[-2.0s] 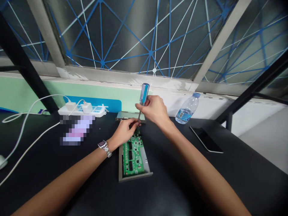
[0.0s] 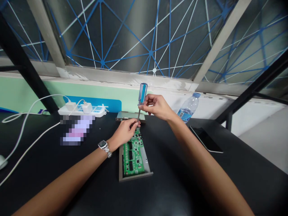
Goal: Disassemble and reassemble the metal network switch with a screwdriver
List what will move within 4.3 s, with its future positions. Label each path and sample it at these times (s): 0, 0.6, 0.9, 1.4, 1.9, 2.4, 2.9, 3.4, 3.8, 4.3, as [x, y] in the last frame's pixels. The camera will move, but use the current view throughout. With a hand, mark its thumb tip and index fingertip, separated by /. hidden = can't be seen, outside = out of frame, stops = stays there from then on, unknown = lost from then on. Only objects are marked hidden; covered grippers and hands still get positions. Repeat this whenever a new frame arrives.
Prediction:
blue-handled screwdriver: [141, 101] [140, 95] [152, 111] [156, 150] [150, 131] stops
metal network switch base with green circuit board: [134, 156] [134, 154] [134, 153] [126, 146] [127, 146] [125, 139] [123, 139] [120, 139] [118, 138] [121, 139]
grey metal switch cover: [130, 116] [130, 116] [130, 116] [130, 116] [128, 117] [150, 107] [134, 135] [134, 136] [132, 138] [133, 135]
left hand: [138, 123]/[141, 125] [132, 130]/[129, 124] [126, 145]/[118, 140] [117, 138]/[112, 132] [116, 136]/[113, 137] [118, 130]/[112, 120] [122, 129]/[121, 124] [122, 129]/[121, 123] [119, 128]/[118, 122] [122, 130]/[121, 123]
right hand: [139, 108]/[145, 105] [139, 103]/[143, 100] [151, 106]/[154, 105] [152, 135]/[152, 127] [136, 123]/[134, 119] [159, 110]/[155, 111] [145, 130]/[138, 131] [144, 132]/[138, 135] [143, 133]/[138, 137] [145, 132]/[140, 136]

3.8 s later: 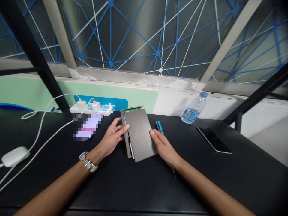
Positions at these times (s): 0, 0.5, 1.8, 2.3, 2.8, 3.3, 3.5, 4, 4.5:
metal network switch base with green circuit board: [127, 134] [129, 135] [126, 139] [123, 140] [124, 141] [125, 142] [122, 139] [147, 115] [136, 129]
grey metal switch cover: [141, 134] [142, 132] [141, 136] [138, 137] [139, 138] [139, 138] [136, 135] [141, 118] hidden
left hand: [129, 125]/[127, 120] [131, 127]/[129, 121] [133, 130]/[130, 120] [134, 131]/[130, 120] [134, 132]/[131, 121] [133, 129]/[131, 120] [130, 125]/[130, 118] [109, 124]/[110, 124] [110, 125]/[113, 126]
right hand: [151, 131]/[146, 135] [153, 130]/[148, 134] [149, 133]/[145, 135] [147, 136]/[142, 135] [147, 137]/[143, 139] [145, 139]/[141, 135] [149, 151]/[140, 130] [156, 133]/[154, 118] [154, 140]/[143, 129]

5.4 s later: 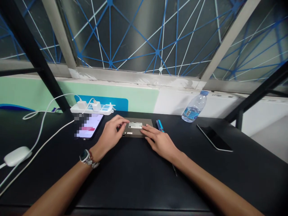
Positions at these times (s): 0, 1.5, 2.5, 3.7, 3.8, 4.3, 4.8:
blue-handled screwdriver: [161, 127] [178, 124] [193, 112] [155, 101] [155, 102] [150, 101] [153, 101]
left hand: [125, 123]/[130, 123] [133, 127]/[134, 125] [141, 129]/[142, 126] [150, 130]/[150, 129] [151, 129]/[149, 128] [149, 127]/[150, 129] [152, 128]/[147, 127]
right hand: [149, 137]/[140, 131] [164, 123]/[163, 126] [171, 116]/[166, 119] [148, 115]/[153, 123] [148, 115]/[153, 122] [148, 120]/[145, 116] [149, 118]/[152, 119]

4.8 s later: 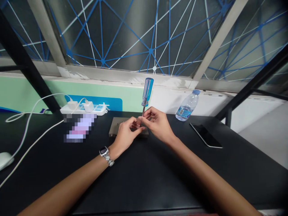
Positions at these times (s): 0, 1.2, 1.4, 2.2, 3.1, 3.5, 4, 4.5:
blue-handled screwdriver: [145, 100] [147, 101] [146, 102] [145, 100] [144, 100] [144, 100] [152, 102] [173, 102]
left hand: [145, 127]/[140, 127] [142, 127]/[144, 130] [144, 128]/[143, 126] [143, 127]/[143, 129] [142, 127]/[141, 126] [140, 127]/[143, 128] [133, 136]/[139, 133] [135, 137]/[139, 135]
right hand: [141, 118]/[144, 118] [141, 119]/[138, 117] [139, 118]/[143, 120] [139, 118]/[141, 116] [138, 118]/[141, 120] [140, 119]/[139, 118] [142, 116]/[147, 118] [160, 110]/[159, 113]

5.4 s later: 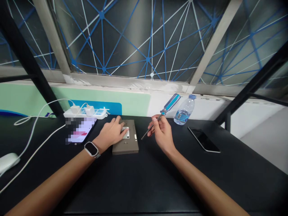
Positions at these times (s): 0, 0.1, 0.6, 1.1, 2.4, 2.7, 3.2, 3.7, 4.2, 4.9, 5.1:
blue-handled screwdriver: [164, 111] [162, 112] [151, 101] [139, 100] [142, 101] [140, 102] stops
metal network switch base with green circuit board: [126, 136] [126, 137] [128, 143] stops
left hand: [129, 128]/[126, 124] [130, 127]/[129, 122] [130, 130]/[137, 127] [129, 130]/[136, 127] [140, 122]/[137, 122] [143, 122]/[140, 124] [137, 122]/[139, 121] [142, 122]/[142, 125] [138, 123]/[139, 123] [141, 123]/[142, 124] [138, 123]/[140, 122]
right hand: [154, 119]/[153, 120] [152, 119]/[151, 121] [142, 111]/[144, 114] [134, 110]/[136, 113] [135, 111]/[140, 113] [136, 111]/[134, 112] [137, 112]/[135, 110] [134, 113]/[133, 113] [135, 113]/[134, 114] [136, 112]/[139, 113] [136, 112]/[136, 113]

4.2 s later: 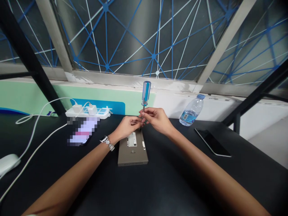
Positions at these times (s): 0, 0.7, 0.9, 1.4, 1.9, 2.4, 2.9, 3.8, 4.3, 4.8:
blue-handled screwdriver: [144, 102] [146, 101] [145, 101] [148, 102] [146, 102] [146, 102] [174, 110] [154, 103] [150, 103] [148, 102]
left hand: [144, 124]/[145, 124] [147, 124]/[147, 125] [144, 124]/[146, 123] [147, 124]/[146, 126] [144, 123]/[145, 123] [144, 124]/[145, 125] [132, 131]/[135, 131] [134, 134]/[136, 133] stops
right hand: [141, 114]/[140, 115] [142, 113]/[145, 113] [142, 112]/[142, 113] [141, 114]/[142, 113] [142, 113]/[139, 114] [142, 114]/[142, 116] [161, 114]/[159, 115] [147, 112]/[146, 113] [142, 113]/[144, 113] [143, 113]/[141, 114]

